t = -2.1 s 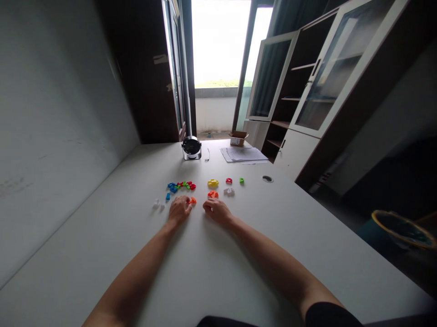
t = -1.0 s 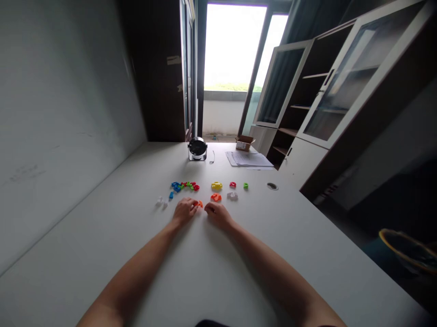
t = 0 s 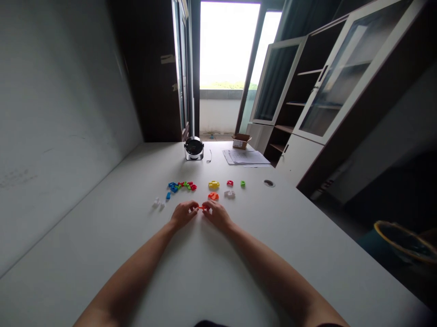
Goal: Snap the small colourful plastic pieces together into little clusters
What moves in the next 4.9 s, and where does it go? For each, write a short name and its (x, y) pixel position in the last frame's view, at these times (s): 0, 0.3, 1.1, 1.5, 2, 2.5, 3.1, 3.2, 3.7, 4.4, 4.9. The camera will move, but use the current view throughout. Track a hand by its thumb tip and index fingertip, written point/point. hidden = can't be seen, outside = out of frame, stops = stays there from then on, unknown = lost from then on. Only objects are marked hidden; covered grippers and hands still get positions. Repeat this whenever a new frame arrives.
orange plastic piece: (201, 208) (200, 205) (201, 206) (201, 206) (202, 207) (200, 204) (200, 203) (200, 203) (202, 204) (202, 205) (214, 193)
right hand: (205, 211)/(203, 208) (205, 206)/(204, 207) (204, 208)/(202, 204) (202, 211)/(201, 203) (203, 210)/(202, 208) (205, 207)/(202, 203) (204, 208)/(201, 201) (204, 208)/(201, 202) (204, 207)/(201, 202) (204, 206)/(203, 203) (216, 194)/(214, 191)

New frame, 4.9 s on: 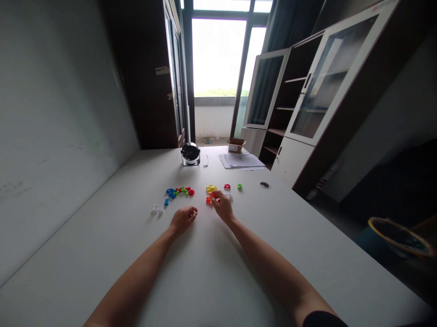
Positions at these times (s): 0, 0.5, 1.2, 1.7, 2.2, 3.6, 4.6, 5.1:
left hand: (196, 214)/(198, 214) (195, 215)/(197, 214) (195, 215)/(198, 215) (195, 214)/(197, 215) (191, 211)/(193, 211) (192, 211)/(194, 213) (181, 205)/(182, 204) (188, 210)/(191, 206)
right hand: (213, 198)/(212, 195) (216, 197)/(215, 196) (215, 198)/(214, 197) (217, 199)/(213, 196) (217, 200)/(213, 200) (217, 198)/(215, 198) (207, 213)/(205, 213) (203, 217)/(201, 218)

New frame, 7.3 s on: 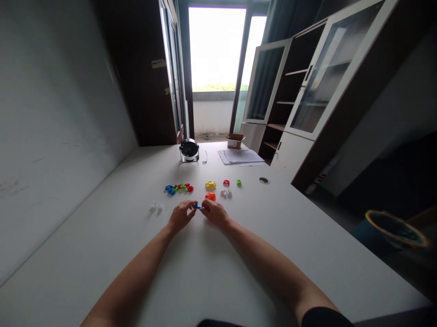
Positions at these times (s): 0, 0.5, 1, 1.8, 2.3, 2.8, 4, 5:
blue plastic piece: (197, 206) (198, 205) (198, 206) (198, 206) (198, 206) (198, 206) (209, 192) (241, 192)
left hand: (194, 210)/(198, 204) (195, 208)/(197, 207) (194, 207)/(196, 206) (194, 209)/(197, 205) (196, 208)/(197, 207) (196, 208)/(196, 207) (195, 208)/(199, 207) (180, 202)/(180, 200)
right hand: (202, 209)/(204, 209) (202, 209)/(202, 206) (201, 209)/(202, 208) (201, 208)/(205, 211) (202, 209)/(201, 204) (202, 209)/(202, 207) (213, 195)/(212, 193) (244, 191)/(244, 189)

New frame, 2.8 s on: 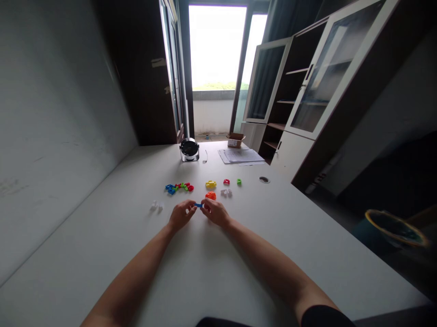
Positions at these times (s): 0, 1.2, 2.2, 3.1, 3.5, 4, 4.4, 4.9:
blue plastic piece: (198, 205) (210, 192) (241, 191) stops
white plastic piece: (160, 208) (160, 208) hidden (175, 200) (181, 201) (188, 202) (194, 203) (197, 206)
white plastic piece: (154, 206) (154, 206) (154, 206) (171, 201) hidden hidden hidden (172, 210)
left hand: (196, 207)/(197, 206) (195, 208)/(199, 206) (180, 201)/(180, 199) (178, 200)/(179, 196) (184, 203)/(188, 201) (188, 201)/(190, 200) (192, 202)/(193, 200) (195, 204)/(195, 204)
right hand: (202, 208)/(202, 206) (213, 194)/(213, 193) (244, 190)/(244, 188) (200, 214)/(198, 217) (200, 215)/(198, 217) (201, 211)/(199, 214) (200, 211)/(199, 208) (200, 210)/(200, 207)

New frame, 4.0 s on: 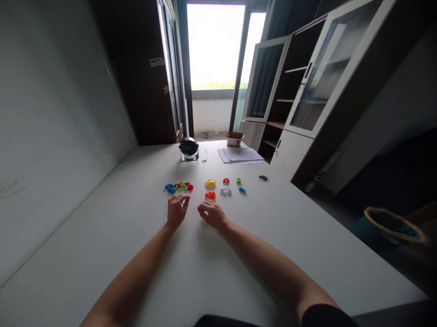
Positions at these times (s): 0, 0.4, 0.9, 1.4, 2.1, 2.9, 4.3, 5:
white plastic piece: (188, 201) (194, 202) (197, 205) (199, 205) (199, 202) (200, 202) (214, 188) (225, 191)
left hand: (188, 200)/(190, 199) (192, 201)/(193, 199) (195, 204)/(195, 203) (197, 207)/(199, 204) (196, 205)/(198, 202) (196, 204)/(198, 204) (196, 208)/(199, 209) (196, 209)/(200, 210)
right hand: (201, 211)/(199, 213) (200, 210)/(199, 207) (200, 209)/(200, 206) (202, 205)/(203, 206) (203, 207)/(199, 202) (203, 206)/(201, 200) (219, 191)/(217, 187) (228, 192)/(227, 188)

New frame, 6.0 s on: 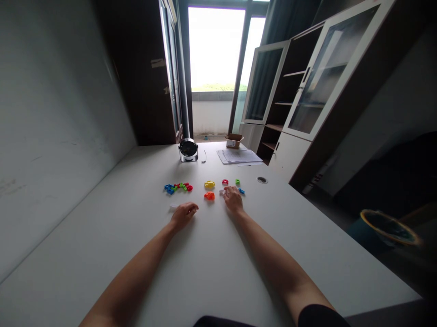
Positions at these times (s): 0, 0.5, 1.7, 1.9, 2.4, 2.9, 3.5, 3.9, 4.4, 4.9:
white plastic piece: (172, 209) hidden (196, 205) stops
left hand: (195, 210)/(199, 211) (183, 206)/(187, 203) (195, 206)/(194, 205) (196, 207)/(194, 205) (197, 209)/(196, 206) stops
right hand: (226, 193)/(224, 189) (225, 193)/(223, 189) (201, 209)/(199, 205) stops

